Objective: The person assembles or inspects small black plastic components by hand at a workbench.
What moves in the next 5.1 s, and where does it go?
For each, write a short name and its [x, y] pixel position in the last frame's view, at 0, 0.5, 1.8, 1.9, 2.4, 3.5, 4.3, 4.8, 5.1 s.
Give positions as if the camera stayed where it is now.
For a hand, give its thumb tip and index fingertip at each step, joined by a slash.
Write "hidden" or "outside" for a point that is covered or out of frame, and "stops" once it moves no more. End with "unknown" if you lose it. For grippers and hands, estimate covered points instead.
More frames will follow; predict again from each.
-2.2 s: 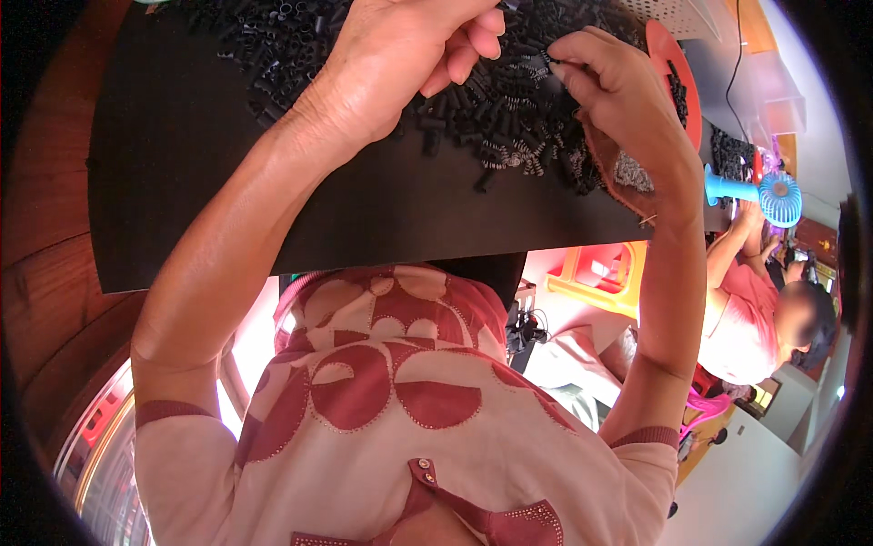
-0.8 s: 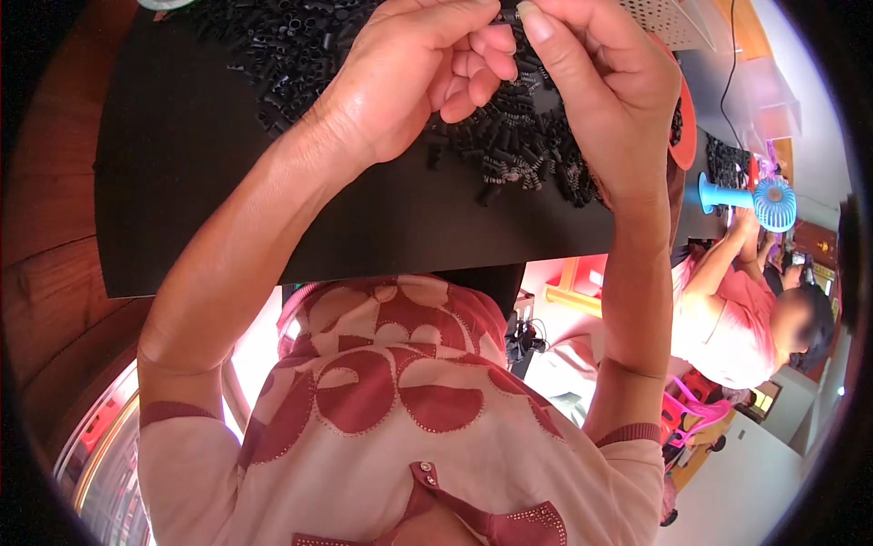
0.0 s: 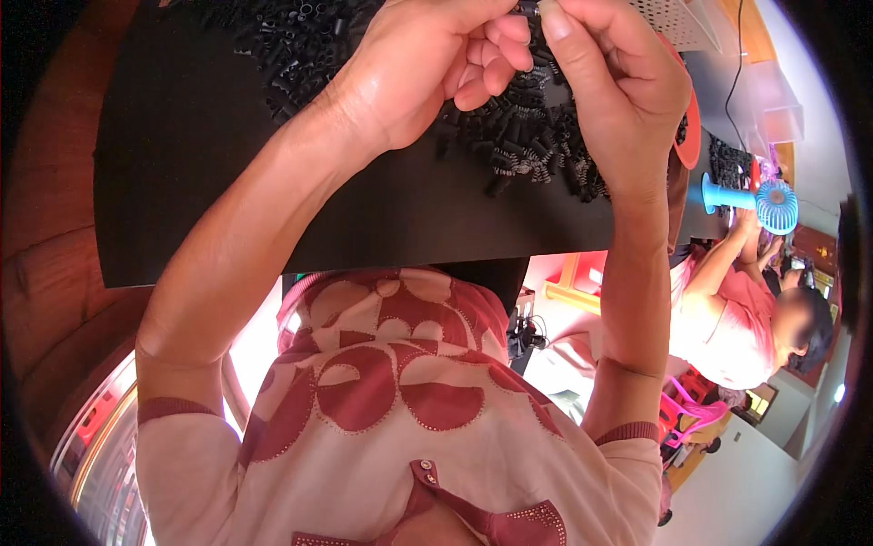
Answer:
small black plastic tube: [528, 7] hidden hidden hidden hidden [526, 30] [524, 34] [523, 38] [533, 52]
left hand: outside/[504, 24] outside/[496, 19] outside/[481, 21] outside/[480, 21] outside/[500, 22] outside/[513, 48] outside/[520, 42] outside/[527, 44] [545, 6]/[535, 44]
right hand: [544, 11]/[541, 12] [571, 29]/[561, 29] [504, 15]/[502, 20] [503, 15]/[501, 20] [539, 8]/[539, 20] [535, 54]/[546, 62] [547, 60]/[555, 58] [540, 39]/[538, 40] [556, 48]/[566, 50]

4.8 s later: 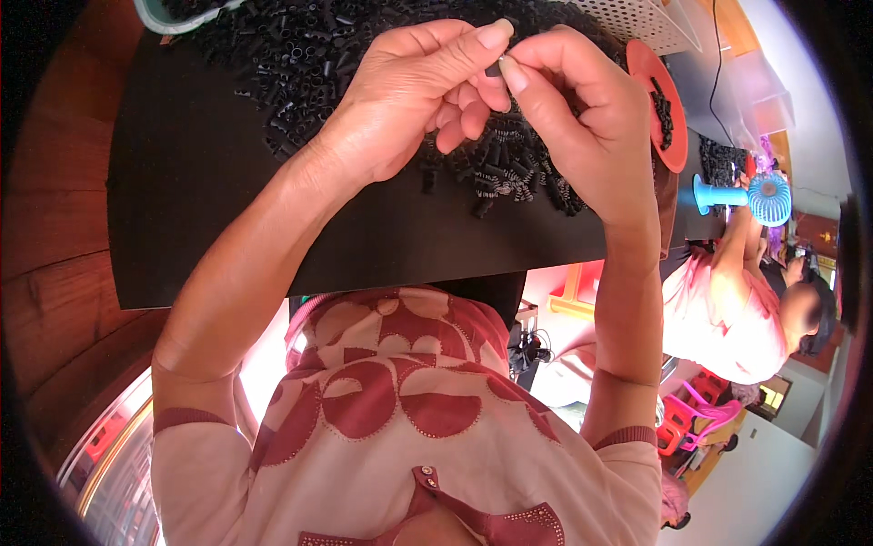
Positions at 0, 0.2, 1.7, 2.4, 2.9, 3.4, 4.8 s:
small black plastic tube: [494, 68] [505, 80] [480, 76] [483, 81] stops
left hand: [498, 24]/[498, 73] [512, 35]/[507, 72] [492, 26]/[513, 34] [490, 31]/[515, 39] [496, 34]/[522, 45] [493, 45]/[510, 54] [489, 46]/[511, 61]
right hand: [510, 68]/[508, 69] [527, 74]/[537, 74] [513, 95]/[525, 89] [518, 95]/[525, 90] [516, 103]/[526, 98] [511, 102]/[521, 97] [477, 135]/[483, 125]

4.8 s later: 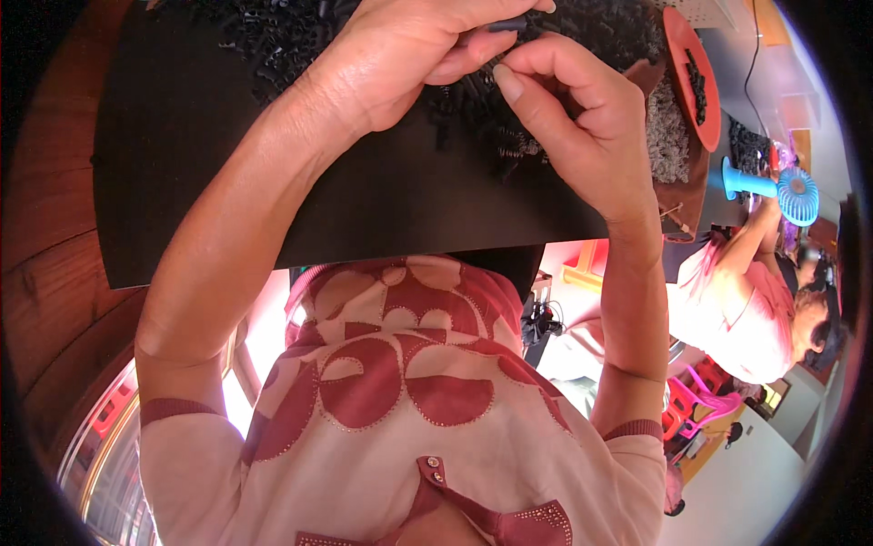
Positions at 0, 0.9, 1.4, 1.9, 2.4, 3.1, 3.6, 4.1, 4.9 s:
small black plastic tube: [506, 25] [514, 29] [516, 31] [515, 33] [519, 28] [520, 27] [525, 17] [528, 20] hidden
left hand: outside/[544, 3] outside/[539, 9] outside/[539, 8] outside/[542, 11] outside/[546, 1] outside outside outside outside/[550, 27]
right hand: [502, 83]/[509, 73] [506, 45]/[514, 46] [567, 99]/[565, 101] [564, 101]/[559, 103] [595, 119]/[591, 114] [555, 27]/[558, 33] [558, 20]/[552, 17] [554, 20]/[551, 18] [580, 33]/[587, 27]

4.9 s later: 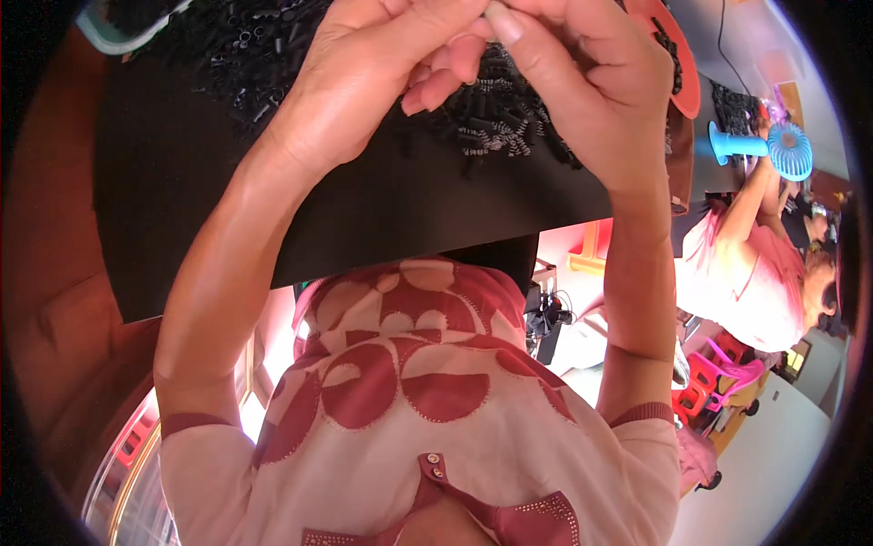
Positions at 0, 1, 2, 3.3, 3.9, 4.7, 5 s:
small black plastic tube: hidden outside hidden outside [478, 17] hidden hidden
small black insert with spring: hidden hidden hidden outside [500, 18] hidden hidden
left hand: outside/[484, 22] outside outside outside/[448, 3] outside/[475, 15] outside/[463, 16] outside/[464, 26]
right hand: [507, 22]/[513, 14] [519, 38]/[498, 24] [510, 6]/outside outside [532, 35]/[520, 9] [516, 44]/[506, 19] [499, 56]/[493, 34]

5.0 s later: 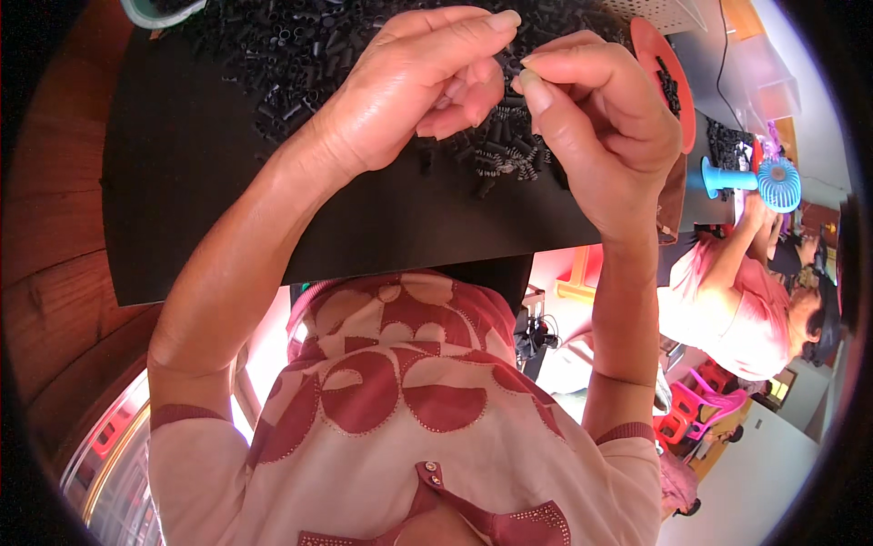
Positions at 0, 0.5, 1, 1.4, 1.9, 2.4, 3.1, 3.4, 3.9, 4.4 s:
left hand: [495, 11]/[499, 57] [504, 16]/[502, 63] [496, 14]/[491, 64] [496, 16]/[487, 68] [501, 19]/[487, 75] [506, 16]/[492, 72] [507, 19]/[501, 76] [503, 19]/[505, 73] [507, 20]/[511, 71] [517, 35]/[521, 81]
right hand: [529, 89]/[529, 70] [524, 85]/[533, 74] [517, 84]/[528, 72] [513, 86]/[523, 78] [510, 91]/[521, 81] [522, 89]/[523, 74] [529, 100]/[540, 87] [528, 106]/[539, 93] [529, 101]/[538, 90] [533, 106]/[543, 96]

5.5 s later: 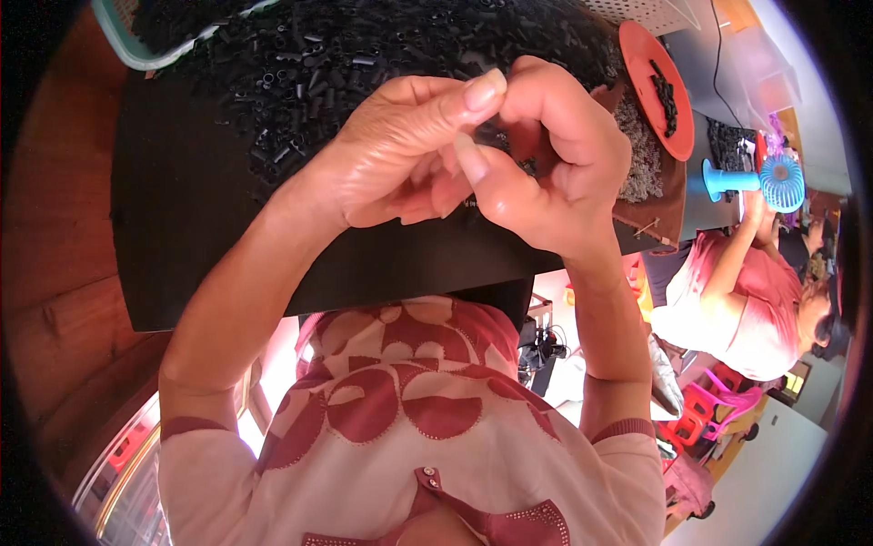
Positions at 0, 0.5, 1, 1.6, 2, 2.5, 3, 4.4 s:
left hand: [485, 77]/[477, 148] [477, 69]/[458, 160] [410, 17]/[416, 90] [373, 1]/[390, 50] outside/[339, 25] outside/[394, 52] outside/[396, 49] [477, 62]/[470, 117]
right hand: [467, 152]/[477, 119] [519, 168]/[552, 149] [681, 110]/[678, 104] [545, 220]/[574, 176] [419, 197]/[412, 129] [467, 71]/[479, 23] [532, 166]/[540, 144] [501, 143]/[526, 120]

